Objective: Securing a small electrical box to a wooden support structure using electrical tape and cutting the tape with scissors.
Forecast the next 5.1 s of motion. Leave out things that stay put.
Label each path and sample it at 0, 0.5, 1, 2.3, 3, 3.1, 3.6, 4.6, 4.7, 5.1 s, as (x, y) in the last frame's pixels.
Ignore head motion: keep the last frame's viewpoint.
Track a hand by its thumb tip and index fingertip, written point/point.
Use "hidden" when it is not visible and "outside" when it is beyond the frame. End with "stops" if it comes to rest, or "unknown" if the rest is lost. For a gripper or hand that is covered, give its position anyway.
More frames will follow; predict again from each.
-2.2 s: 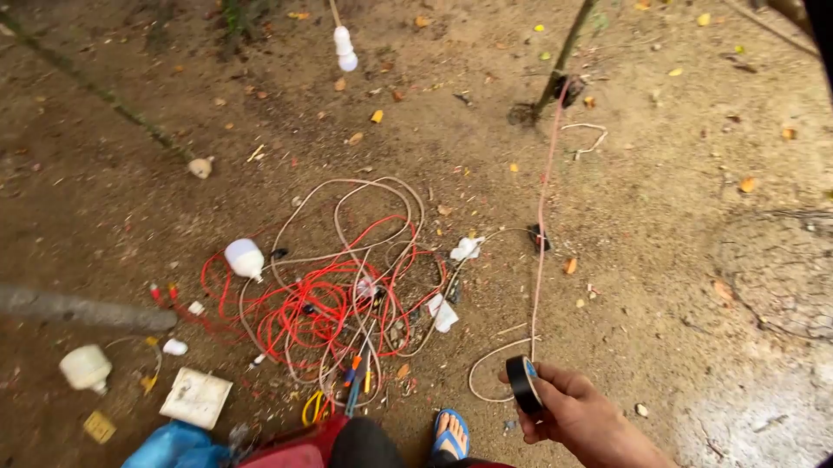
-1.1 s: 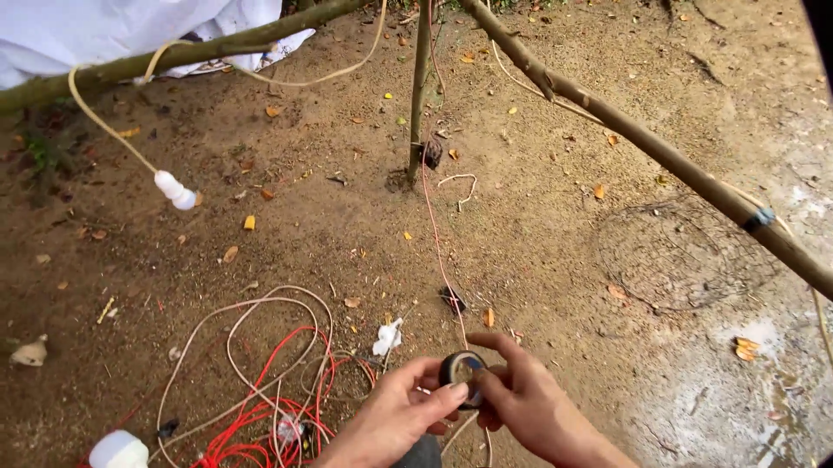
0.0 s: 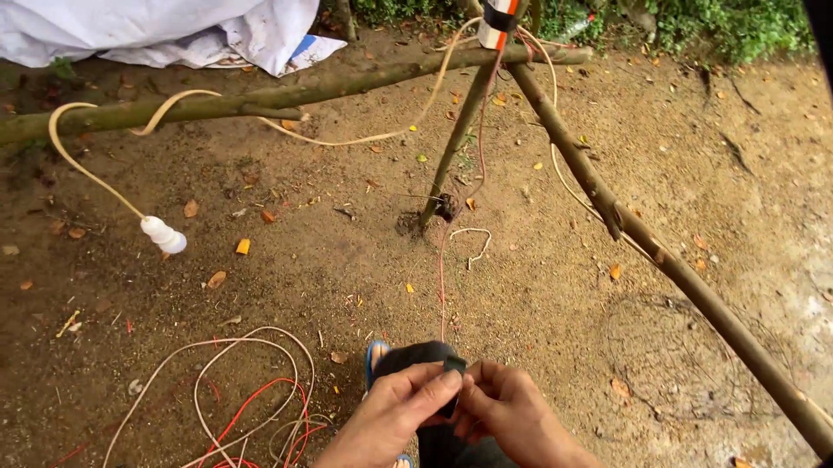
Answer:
roll of black electrical tape: (450, 386) (440, 246) (457, 157) (488, 96) (448, 78) (442, 76) (436, 80) (450, 106) (451, 109) (464, 114)
left hand: (456, 379)/(469, 384) (433, 250)/(447, 244) (448, 163)/(459, 160) (481, 84)/(490, 61) (445, 83)/(453, 54) (437, 81)/(449, 69) (428, 87)/(443, 87) (440, 106)/(455, 120) (440, 106)/(455, 123) (453, 110)/(469, 131)
right hand: (457, 383)/(463, 399) (463, 258)/(462, 276) (473, 156)/(465, 164) (514, 99)/(505, 108) (475, 82)/(468, 86) (470, 83)/(462, 83) (463, 78)/(456, 81) (479, 104)/(455, 103) (480, 113)/(464, 109) (495, 111)/(470, 112)

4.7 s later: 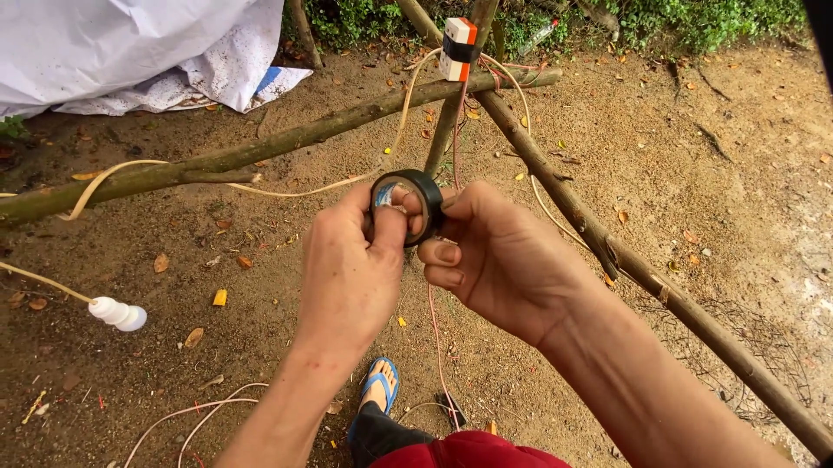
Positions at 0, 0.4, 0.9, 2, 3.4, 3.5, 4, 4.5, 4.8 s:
roll of black electrical tape: (405, 207) (421, 216) (432, 233) (423, 239) (355, 196) (353, 199) (351, 196) (361, 186) (355, 182)
left hand: (391, 204)/(413, 219) (407, 211)/(430, 230) (421, 221)/(437, 236) (411, 235)/(430, 245) (390, 217)/(374, 245) (391, 222)/(374, 230) (387, 219)/(372, 224) (391, 204)/(377, 235) (390, 203)/(380, 224)
right hand: (440, 212)/(421, 207) (458, 214)/(427, 214) (454, 267)/(424, 230) (447, 263)/(429, 243) (395, 202)/(390, 186) (391, 197)/(387, 185) (395, 184)/(397, 183) (400, 173)/(397, 173) (386, 179)/(387, 166)

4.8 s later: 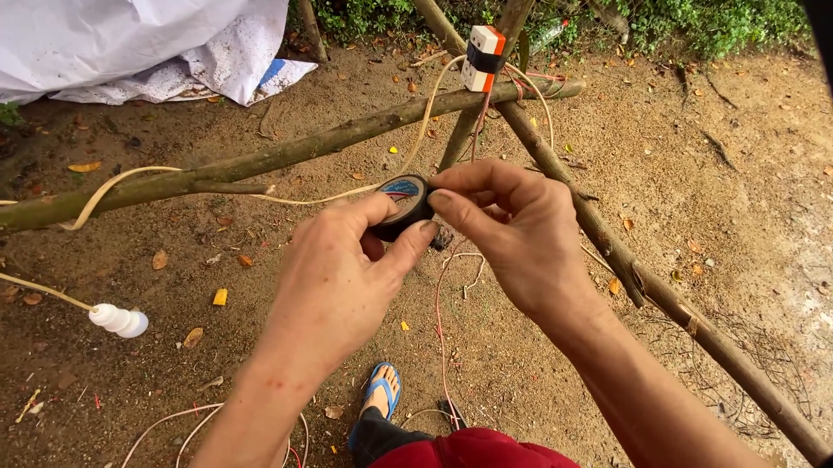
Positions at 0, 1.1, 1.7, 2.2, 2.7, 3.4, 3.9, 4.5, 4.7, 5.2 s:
roll of black electrical tape: (400, 207) (413, 215) (430, 231) (426, 242) (435, 250) (413, 283) (433, 264) (406, 241) (378, 216) (367, 191)
left hand: (438, 231)/(424, 252) (439, 230)/(437, 256) (463, 249)/(454, 278) (468, 278)/(436, 277) (476, 274)/(459, 267) (454, 293)/(431, 294) (472, 270)/(455, 282) (436, 233)/(419, 270) (400, 215)/(402, 250) (399, 179)/(385, 215)
right hand: (431, 203)/(433, 190) (473, 179)/(443, 184) (462, 217)/(473, 211) (465, 235)/(467, 230) (474, 237)/(476, 243) (477, 254)/(484, 263) (478, 237)/(476, 245) (484, 152)/(483, 160) (445, 141)/(448, 153) (437, 138)/(437, 146)

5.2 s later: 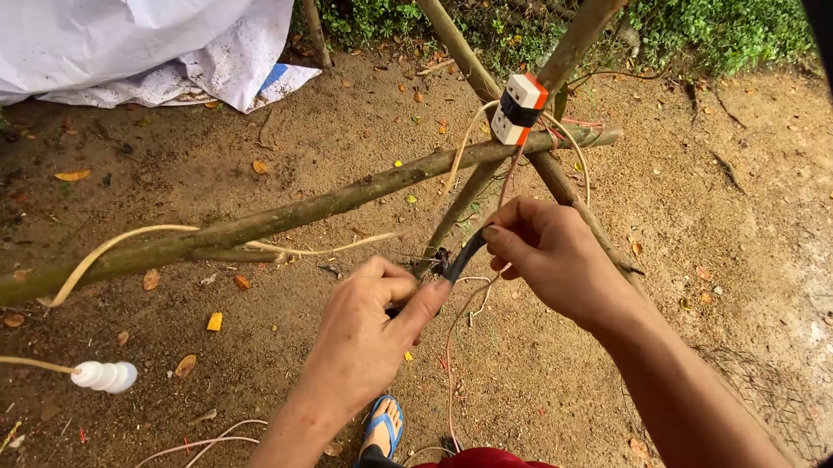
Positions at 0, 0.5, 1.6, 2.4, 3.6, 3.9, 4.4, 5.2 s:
roll of black electrical tape: (406, 299) (394, 220) (460, 174) (549, 135) (623, 255) (595, 209) (522, 188) (528, 140)
left hand: (448, 295)/(426, 328) (422, 203)/(408, 223) (482, 156)/(504, 136) (578, 63)/(596, 104) (694, 179)/(687, 174) (669, 174)/(667, 177) (588, 150)/(583, 160) (557, 150)/(560, 139)
right hand: (489, 235)/(488, 245) (487, 136)/(488, 142) (597, 118)/(596, 126) (667, 45)/(680, 57) (748, 203)/(772, 197) (769, 168)/(698, 191) (616, 146)/(610, 156) (599, 79)/(598, 96)

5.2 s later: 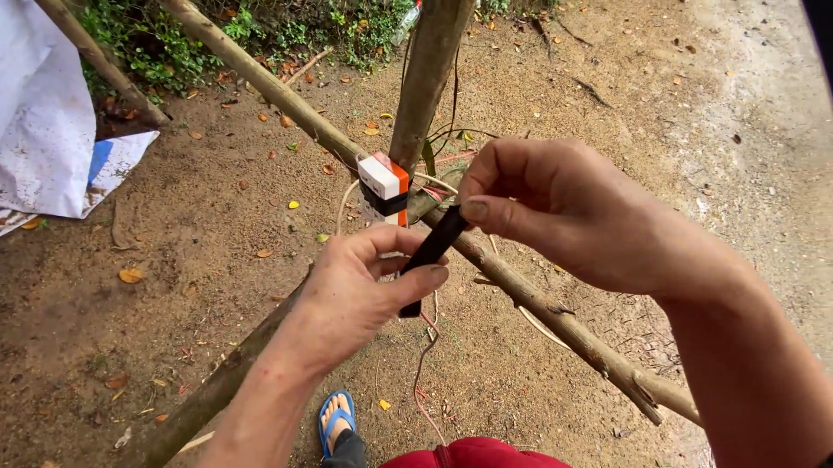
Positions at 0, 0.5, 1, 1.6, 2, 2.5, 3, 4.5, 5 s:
roll of black electrical tape: (410, 294) (464, 285) (334, 251) (337, 241) (360, 243) (363, 241) (361, 240) (363, 239) (369, 238)
left hand: (448, 275)/(446, 254) (502, 311)/(482, 258) (384, 255)/(361, 223) (382, 246)/(347, 223) (405, 241)/(372, 225) (398, 235)/(368, 218) (390, 230)/(361, 200) (386, 235)/(361, 195) (392, 234)/(368, 193)
right hand: (464, 213)/(472, 229) (539, 195)/(525, 201) (500, 192)/(495, 196) (442, 194)/(441, 196) (425, 184)/(425, 186) (418, 180)/(418, 181) (416, 180)/(415, 181) (420, 199)/(409, 180) (421, 211)/(409, 177)

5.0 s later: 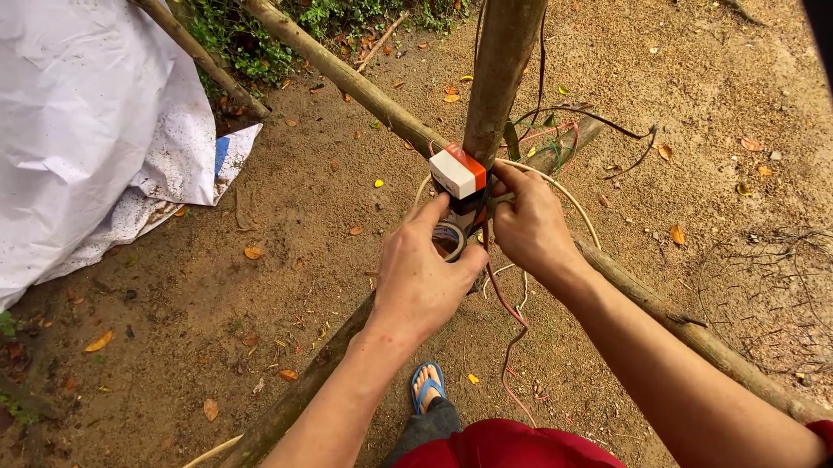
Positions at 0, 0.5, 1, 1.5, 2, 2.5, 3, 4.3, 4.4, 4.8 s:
roll of black electrical tape: (446, 242) (450, 241) (442, 238) (436, 237) (441, 242) (440, 237) (451, 238) (413, 219) (410, 212) (410, 196)
left hand: (470, 245)/(443, 195) (472, 249)/(443, 196) (462, 246)/(440, 198) (461, 244)/(443, 200) (467, 242)/(456, 215) (466, 243)/(441, 195) (480, 241)/(452, 193) (433, 224)/(427, 199) (430, 221)/(426, 195) (431, 211)/(430, 186)
right hand: (505, 206)/(490, 167) (501, 207)/(494, 158) (497, 222)/(492, 164) (475, 243)/(501, 174) (473, 233)/(499, 172) (474, 234)/(498, 172) (477, 235)/(499, 163) (456, 222)/(493, 155) stops

